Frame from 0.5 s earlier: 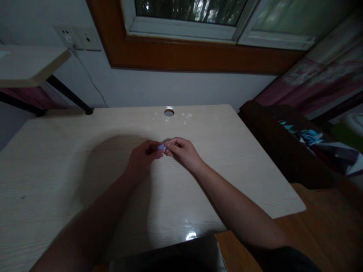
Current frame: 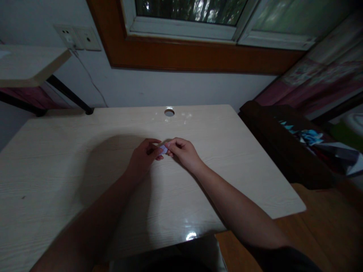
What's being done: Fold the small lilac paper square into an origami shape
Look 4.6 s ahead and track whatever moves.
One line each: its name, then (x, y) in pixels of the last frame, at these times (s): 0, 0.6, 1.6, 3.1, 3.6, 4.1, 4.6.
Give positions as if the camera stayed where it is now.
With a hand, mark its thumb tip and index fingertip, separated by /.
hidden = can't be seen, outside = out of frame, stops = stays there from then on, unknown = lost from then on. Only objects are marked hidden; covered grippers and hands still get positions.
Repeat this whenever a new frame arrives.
folded lilac paper: (163, 149) (161, 149) (164, 146) (162, 141) (158, 142) (156, 145) (160, 148)
left hand: (164, 149)/(160, 143) (166, 153)/(161, 142) (162, 146)/(159, 143) (160, 147)/(157, 140) (153, 143)/(153, 142) (152, 142)/(152, 144) (158, 146)/(157, 147)
right hand: (165, 144)/(167, 149) (164, 146)/(166, 152) (168, 141)/(171, 148) (170, 140)/(169, 143) (165, 146)/(162, 149) (162, 150)/(159, 151) (162, 149)/(164, 148)

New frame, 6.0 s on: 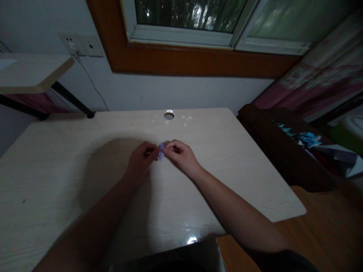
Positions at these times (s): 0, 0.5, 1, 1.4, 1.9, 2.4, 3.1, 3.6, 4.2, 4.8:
left hand: (161, 150)/(157, 152) (162, 154)/(160, 154) (164, 156)/(162, 155) (165, 156)/(161, 147) (164, 156)/(160, 146) (162, 152)/(156, 142) (161, 151)/(158, 155) (161, 151)/(159, 150) stops

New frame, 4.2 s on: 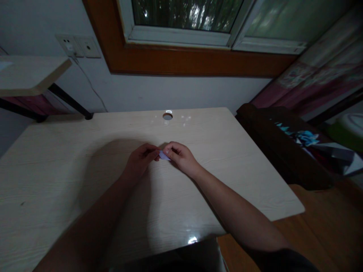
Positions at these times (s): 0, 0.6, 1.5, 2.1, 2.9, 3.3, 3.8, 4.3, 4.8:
folded lilac paper: (163, 156) (162, 154) (161, 151) (157, 152) (155, 151) (154, 151) (158, 155) (162, 149) (160, 150)
left hand: (160, 152)/(159, 152) (159, 150)/(156, 151) (160, 150)/(156, 150) (153, 149)/(151, 144) (149, 146)/(148, 142) (148, 145)/(145, 139) (155, 148)/(153, 142) (159, 152)/(156, 149) (158, 151)/(155, 149)
right hand: (164, 151)/(164, 155) (162, 150)/(162, 152) (161, 152)/(161, 149) (160, 154)/(159, 148) (161, 155)/(159, 147) (160, 158)/(158, 148) (160, 155)/(160, 151) (164, 150)/(166, 145) (163, 151)/(165, 148)

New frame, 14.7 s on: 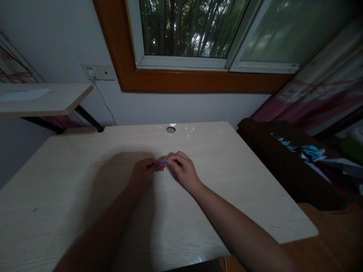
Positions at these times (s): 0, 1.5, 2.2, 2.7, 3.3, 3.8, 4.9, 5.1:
left hand: (161, 164)/(163, 167) (162, 163)/(161, 166) (164, 165)/(162, 168) (162, 162)/(157, 158) (162, 165)/(161, 162) stops

